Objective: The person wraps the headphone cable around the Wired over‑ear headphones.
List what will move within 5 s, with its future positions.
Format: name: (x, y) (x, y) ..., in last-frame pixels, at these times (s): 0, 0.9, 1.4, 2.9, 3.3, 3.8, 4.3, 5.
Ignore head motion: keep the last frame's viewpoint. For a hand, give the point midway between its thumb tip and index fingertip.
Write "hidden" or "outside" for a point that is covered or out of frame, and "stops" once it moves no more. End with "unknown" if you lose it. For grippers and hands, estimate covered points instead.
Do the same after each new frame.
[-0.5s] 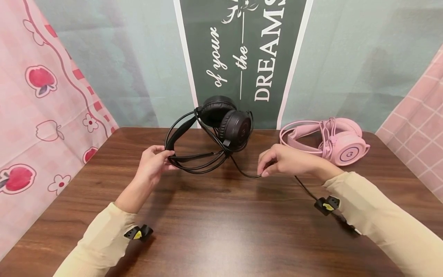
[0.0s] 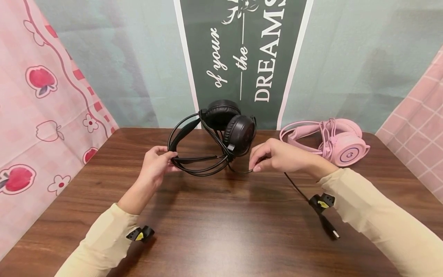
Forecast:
black wired over-ear headphones: (217, 138) (224, 146) (230, 152) (240, 172) (247, 179) (253, 185) (259, 191) (259, 191)
left hand: (176, 152) (185, 155) (188, 158) (193, 169) (200, 174) (207, 177) (213, 178) (208, 176)
right hand: (257, 172) (254, 152) (263, 148) (285, 114) (282, 114) (276, 120) (272, 129) (278, 138)

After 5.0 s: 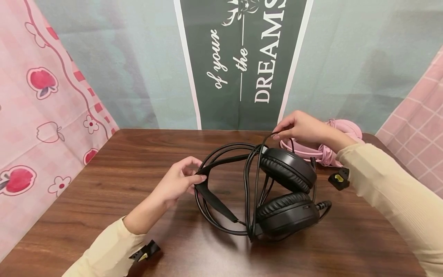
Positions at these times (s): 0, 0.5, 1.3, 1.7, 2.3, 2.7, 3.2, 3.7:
black wired over-ear headphones: (259, 192) (253, 187) (241, 169) (236, 167) (230, 162) (228, 156) (226, 152) (222, 146)
left hand: (209, 176) (203, 173) (196, 168) (195, 166) (194, 161) (194, 159) stops
right hand: (278, 139) (290, 147) (299, 166) (304, 170) (302, 170) (297, 175) (299, 175) (297, 166)

